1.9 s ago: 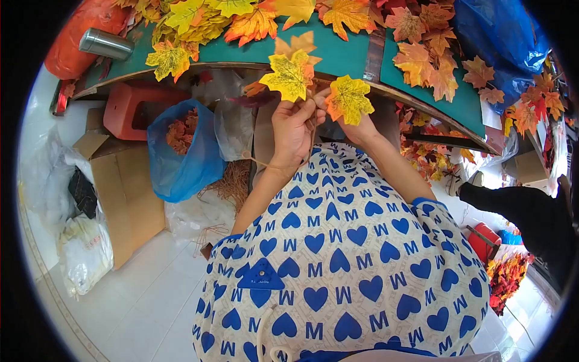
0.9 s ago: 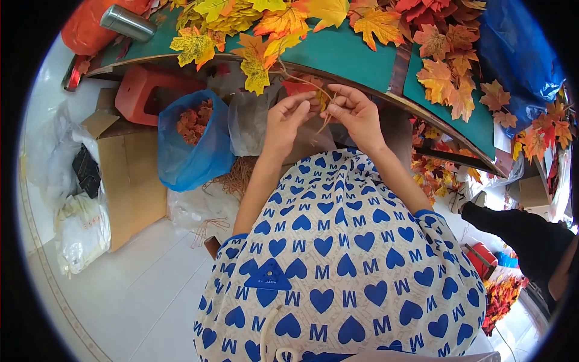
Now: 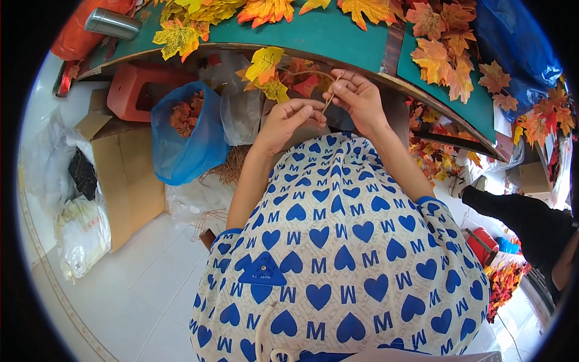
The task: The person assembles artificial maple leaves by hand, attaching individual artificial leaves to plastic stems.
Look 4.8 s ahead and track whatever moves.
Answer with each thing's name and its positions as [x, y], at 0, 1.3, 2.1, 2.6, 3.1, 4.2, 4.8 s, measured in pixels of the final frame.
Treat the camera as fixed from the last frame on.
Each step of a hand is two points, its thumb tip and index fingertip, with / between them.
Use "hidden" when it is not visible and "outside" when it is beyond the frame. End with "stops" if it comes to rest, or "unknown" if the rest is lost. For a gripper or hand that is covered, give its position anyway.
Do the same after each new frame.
artificial maple leaf garland: [282, 78] [266, 78] [274, 79] [259, 64] [268, 64] [272, 59] [273, 61]
yellow maple leaf pair: [268, 72] [244, 77] [252, 76] [241, 57] [247, 54] [254, 48] [255, 51]
orange maple leaf pair: hidden outside outside [331, 58] [335, 59] [333, 63] [335, 65]
left hand: [314, 109]/[323, 105] [301, 104]/[300, 95] [311, 108]/[311, 97] [319, 88]/[311, 74] [326, 90]/[318, 76] stops
right hand: [337, 82]/[334, 72] outside outside [335, 69]/[336, 62] [344, 74]/[340, 72] [340, 80]/[338, 75] [338, 82]/[339, 76]

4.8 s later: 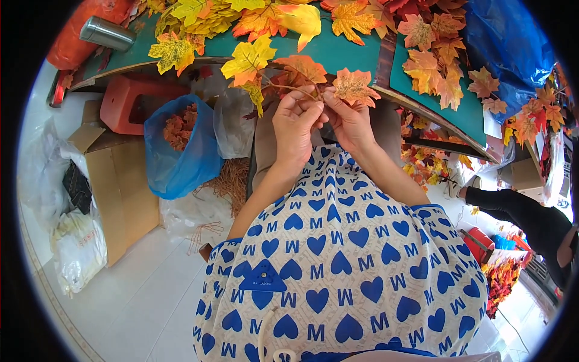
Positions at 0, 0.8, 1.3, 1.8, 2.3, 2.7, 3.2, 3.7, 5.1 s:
artificial maple leaf garland: [267, 75] [265, 82] [266, 86] [280, 91] [292, 84] [294, 76] [298, 81] [296, 89] [304, 87]
yellow maple leaf pair: [249, 65] [232, 87] [230, 81] [262, 82] hidden hidden hidden hidden hidden
orange maple leaf pair: [327, 79] [317, 61] [278, 85] [280, 98] [296, 76] [302, 60] [305, 66] [293, 81] hidden
orange maple leaf pair: [487, 91] [487, 91] [487, 91] [487, 91] [487, 91] [487, 91] [487, 91] hidden [362, 70]
left hand: [320, 104]/[312, 90] [291, 94]/[290, 87] [294, 105]/[292, 101] [306, 116]/[309, 114] [293, 116]/[292, 109] [297, 106]/[297, 100] [303, 108]/[304, 102] [301, 115]/[301, 110] [321, 109]/[322, 99]
right hand: [330, 95]/[331, 89] [309, 124]/[308, 118] [313, 128]/[309, 109] [369, 8]/outside outside outside outside [478, 61]/[478, 55] [371, 98]/[364, 95]

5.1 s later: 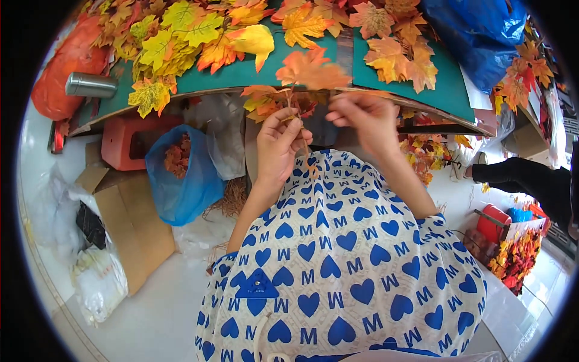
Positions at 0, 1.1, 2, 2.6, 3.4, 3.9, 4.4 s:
artificial maple leaf garland: [276, 102] [293, 94] [295, 97] [289, 98] [309, 119] [289, 106] [286, 108]
orange maple leaf pair: [326, 74] [302, 91] [308, 96] [288, 91] [327, 137] [305, 110] [300, 113]
left hand: [296, 121]/[295, 111] [301, 120]/[295, 105] [300, 120]/[289, 112] [271, 124]/[277, 122] [298, 146]/[305, 145] [280, 125]/[287, 110] [288, 127]/[289, 115]
right hand: [341, 100]/[334, 98] [312, 109]/[305, 115] [308, 117]/[304, 120] [302, 140]/[293, 148] outside outside outside

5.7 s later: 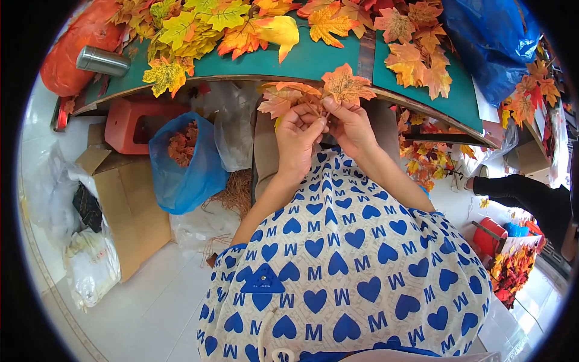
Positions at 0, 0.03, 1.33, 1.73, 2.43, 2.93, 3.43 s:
artificial maple leaf garland: [294, 100] [294, 100] [328, 107] [369, 141] [554, 212] [530, 236] [531, 169]
orange maple leaf pair: [337, 88] [336, 88] [345, 99] [415, 172] hidden hidden hidden
left hand: [323, 119]/[318, 109] [323, 119]/[318, 109] [329, 140]/[311, 133] [352, 119]/[338, 107] unknown
right hand: [330, 98]/[324, 101] [331, 98]/[324, 101] [342, 145]/[338, 126] [447, 138]/[454, 131] unknown

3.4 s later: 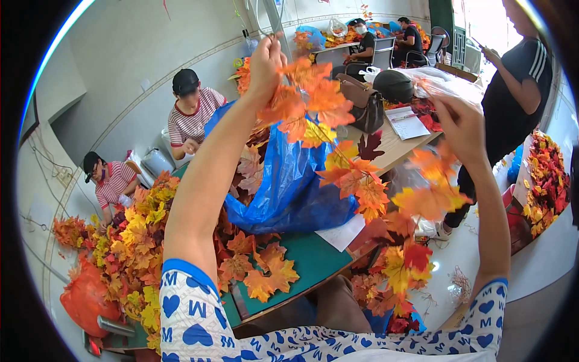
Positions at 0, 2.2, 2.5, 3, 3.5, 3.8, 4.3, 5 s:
artificial maple leaf garland: [418, 213] [366, 257] [383, 262] [421, 280] [335, 177] stops
left hand: [279, 40]/[284, 42] [199, 274]/[200, 241] outside/[217, 356] outside outside outside outside outside
right hand: [440, 102]/[438, 96] [346, 279]/[360, 262] [395, 251]/[397, 243] [495, 169]/[496, 162] [446, 252]/[444, 243] [377, 299]/[383, 298] [362, 290]/[360, 284] [309, 311]/[305, 306]

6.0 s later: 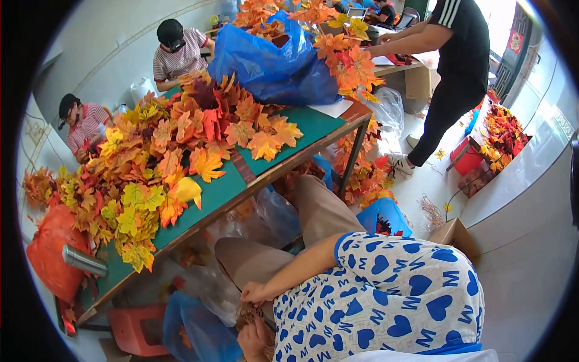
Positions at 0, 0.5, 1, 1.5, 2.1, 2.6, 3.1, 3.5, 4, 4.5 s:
long bare brown plastic stem: [251, 312] [246, 315] [275, 285] [353, 188] [310, 220] [254, 264] [224, 268] [236, 263] [274, 235] [294, 273]
left hand: [261, 328]/[255, 320] [270, 302]/[259, 290] [251, 294]/[239, 281] [228, 292]/[219, 277] [259, 295]/[256, 270] [236, 282]/[241, 279] [245, 311]/[222, 289] [228, 288]/[230, 291] [213, 344]/[216, 342] outside
right hand: [243, 306]/[242, 307] [251, 322]/[256, 319] [245, 309]/[258, 310] [395, 90]/[392, 113] [357, 77]/[359, 95] [294, 203]/[274, 179] [226, 256]/[230, 259] [241, 248]/[248, 248] [301, 163]/[297, 165] [350, 99]/[347, 98]

